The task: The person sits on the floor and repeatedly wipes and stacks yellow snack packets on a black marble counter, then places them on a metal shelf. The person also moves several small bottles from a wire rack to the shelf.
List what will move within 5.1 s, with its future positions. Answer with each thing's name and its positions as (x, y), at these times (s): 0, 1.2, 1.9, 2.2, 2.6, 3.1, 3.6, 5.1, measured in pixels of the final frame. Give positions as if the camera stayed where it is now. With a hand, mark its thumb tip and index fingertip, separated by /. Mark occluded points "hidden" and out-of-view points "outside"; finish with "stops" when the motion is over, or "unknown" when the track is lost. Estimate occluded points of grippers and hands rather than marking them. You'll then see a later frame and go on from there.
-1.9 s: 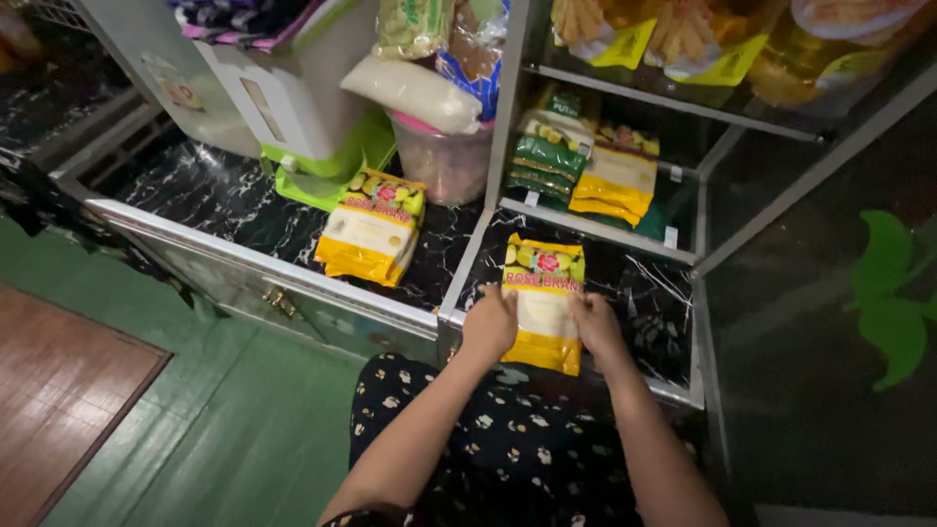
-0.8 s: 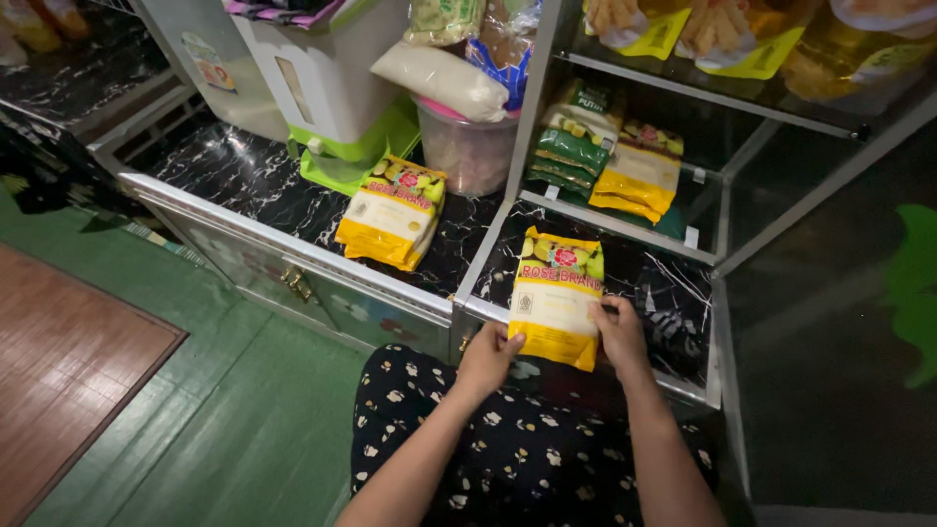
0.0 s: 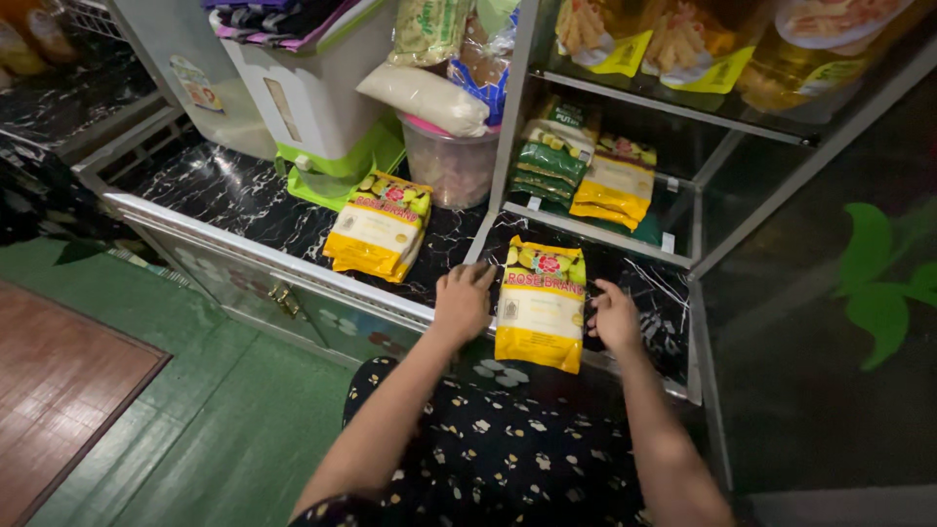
dark striped cloth: (656, 315) (534, 258) (529, 296) (528, 252) (533, 305) (553, 251) (552, 295) (545, 278)
left hand: (487, 293)/(493, 268) (502, 297)/(506, 275) stops
right hand: (604, 298)/(596, 286) (544, 265)/(525, 246) (545, 307)/(533, 291) (539, 260)/(530, 246) (545, 320)/(535, 300) (565, 259)/(556, 246) (570, 306)/(553, 291) (551, 287)/(549, 269)

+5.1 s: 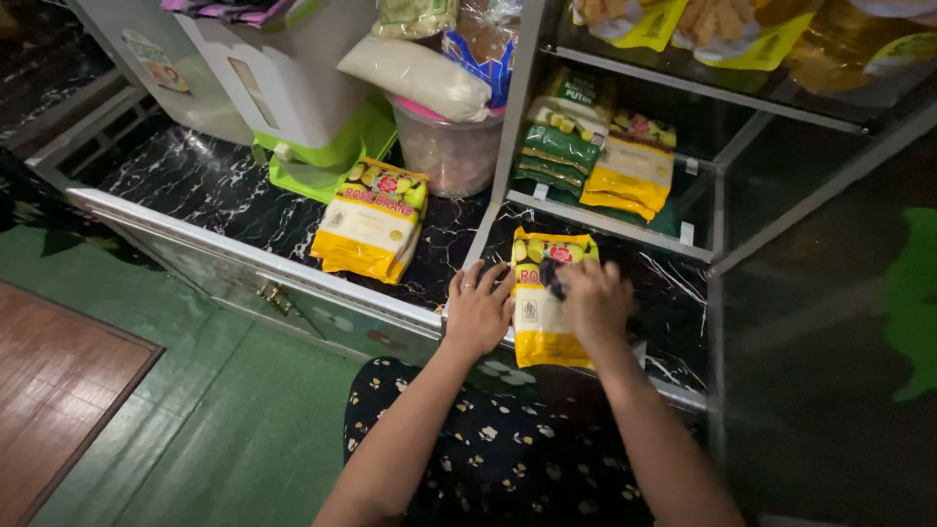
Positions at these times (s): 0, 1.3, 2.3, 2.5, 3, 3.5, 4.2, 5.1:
dark striped cloth: (556, 277) (575, 344) (691, 341) (691, 341) (682, 331) (564, 295) (528, 251) (549, 235)
left hand: (513, 298)/(513, 270) (517, 297)/(518, 268) (514, 294)/(513, 268) (506, 282)/(506, 269) (528, 287)/(503, 282) (536, 291)/(509, 283) stops
right hand: (563, 287)/(561, 267) (582, 360)/(578, 342) (599, 274)/(598, 288) (601, 277)/(597, 288) (640, 311)/(666, 290) (549, 312)/(568, 285) (528, 248)/(531, 234) (540, 239)/(545, 223)

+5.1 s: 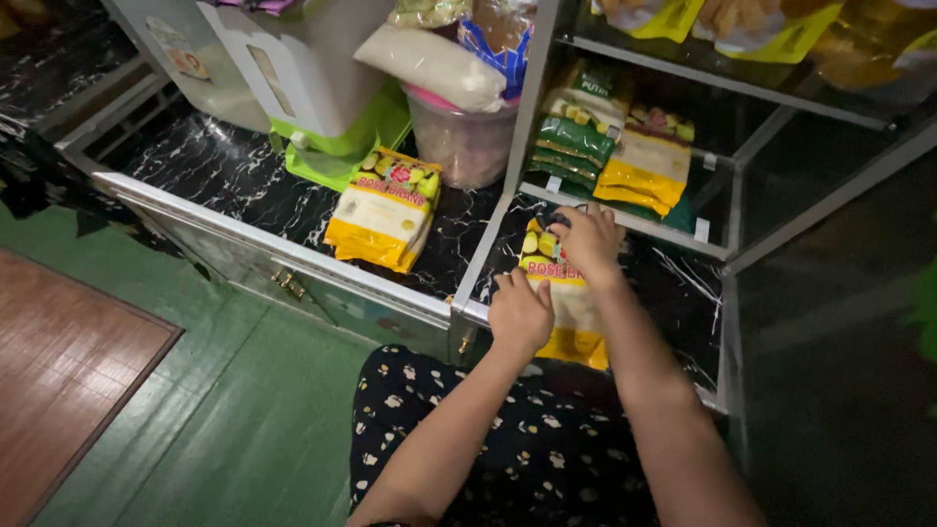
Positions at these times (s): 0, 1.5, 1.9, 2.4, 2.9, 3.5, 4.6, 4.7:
dark striped cloth: (561, 225) (573, 378) (577, 335) (567, 310) (577, 239) (576, 293) (543, 246) (544, 228)
left hand: (548, 283)/(521, 274) (515, 356)/(508, 337) (508, 343)/(505, 333) (525, 277)/(513, 249) stops
right hand: (552, 229)/(558, 213) (564, 402)/(543, 375) (583, 362)/(577, 333) (556, 332)/(571, 311) (569, 246)/(587, 236) (565, 311)/(584, 293) (538, 264)/(551, 245) (536, 242)/(553, 228)

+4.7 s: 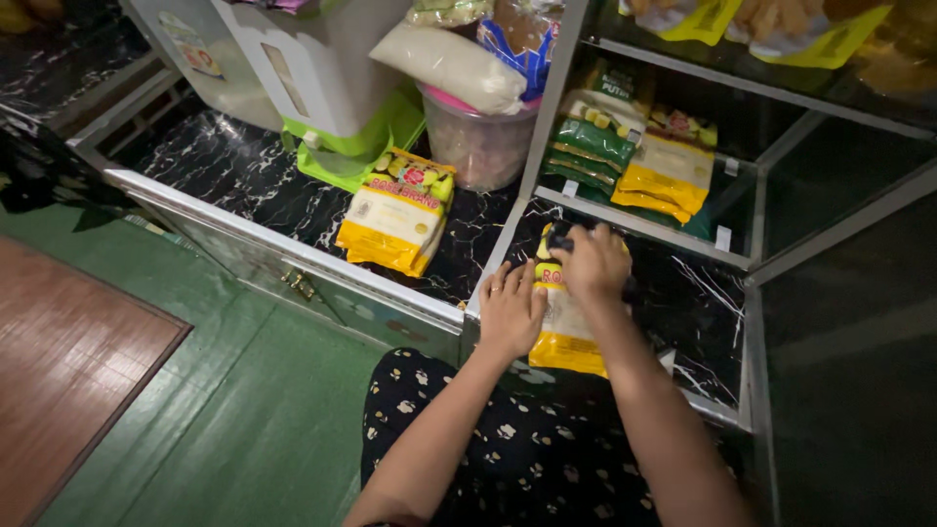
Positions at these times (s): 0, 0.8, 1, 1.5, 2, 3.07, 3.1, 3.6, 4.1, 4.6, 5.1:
yellow Rose Brand packet: (565, 305) (565, 305) (565, 305) (565, 305) (565, 305) (565, 305) (565, 305) (565, 305) (591, 303) (584, 306) (583, 306)
dark striped cloth: (562, 239) (549, 268) (551, 237) (551, 324) (585, 317) (579, 272) (582, 265) (683, 254) (727, 291) stops
left hand: (542, 292)/(528, 262) (544, 291)/(528, 260) (538, 288)/(527, 260) (535, 284)/(529, 263) (545, 299)/(532, 263) (546, 296)/(533, 262) (546, 296)/(533, 262) (548, 295)/(534, 261) (532, 296)/(538, 265) (543, 254)/(537, 256) (556, 247)/(548, 264)
right hand: (553, 253)/(571, 239) (550, 274)/(560, 256) (542, 242)/(560, 228) (546, 344)/(565, 320) (570, 329)/(598, 313) (566, 283)/(589, 269) (569, 275)/(593, 261) (672, 266)/(698, 242) (645, 294)/(631, 286) (643, 271)/(629, 269) (642, 260)/(624, 267)

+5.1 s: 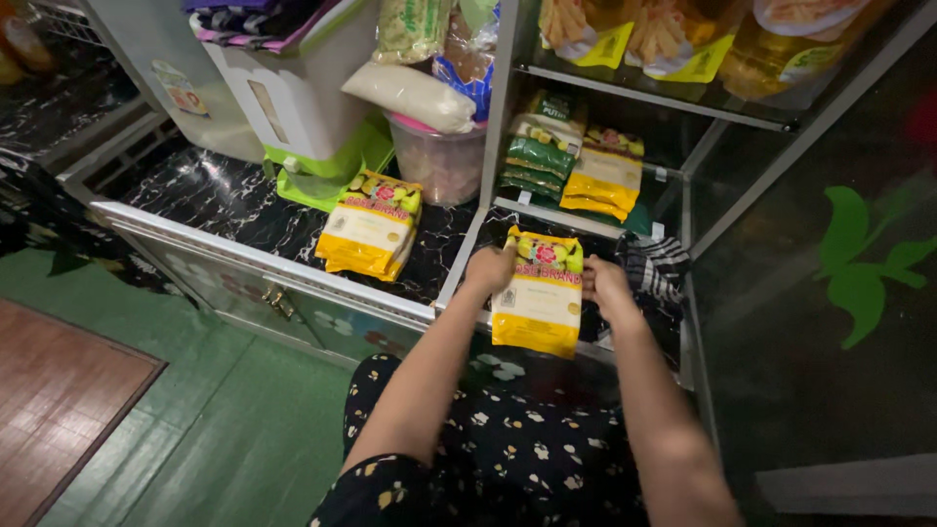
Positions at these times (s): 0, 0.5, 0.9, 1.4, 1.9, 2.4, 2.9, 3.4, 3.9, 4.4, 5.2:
yellow Rose Brand packet: (539, 293) (541, 299) (541, 298) (541, 299) (542, 301) (536, 299) (544, 298) (549, 300) (544, 306) (546, 314) (638, 152)
left hand: (515, 250)/(510, 267) (506, 281)/(493, 296) (514, 284)/(491, 294) (510, 250)/(503, 265) (521, 248)/(516, 259) (507, 283)/(495, 292) (506, 305)/(494, 313) (508, 317)/(494, 326) (504, 310)/(510, 338) (494, 287)/(478, 299) (497, 257)/(472, 228)
right hand: (592, 258)/(578, 266) (593, 296)/(578, 299) (589, 304)/(577, 312) (600, 271)/(589, 274) (600, 259)/(581, 268) (572, 301)/(568, 303) (575, 326)/(573, 325) (583, 350)/(581, 342) (589, 311)/(567, 311) (578, 317)/(560, 313) (667, 160)/(651, 159)

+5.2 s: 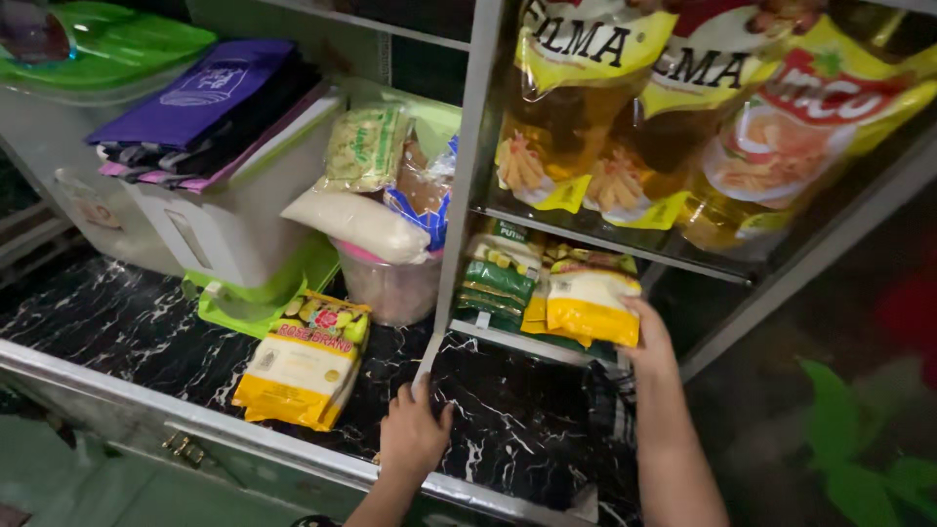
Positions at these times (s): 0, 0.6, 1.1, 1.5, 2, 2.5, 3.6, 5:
yellow Rose Brand packet: (593, 296) (575, 304) (569, 300) (572, 298) (567, 306) (573, 303) (572, 299) (575, 285)
left hand: (450, 408)/(422, 374) (452, 411)/(424, 376) (453, 409)/(425, 375) (456, 410)/(427, 374) (456, 412)/(429, 375) (457, 411)/(428, 373) (458, 410)/(429, 373) (329, 356)/(312, 382)
right hand: (621, 293)/(605, 290) (604, 265)/(601, 270) (615, 248)/(610, 249) (617, 259)/(605, 253) (615, 272)/(607, 266) (538, 265)/(550, 244) (594, 255)/(595, 248) (583, 389)/(592, 364)

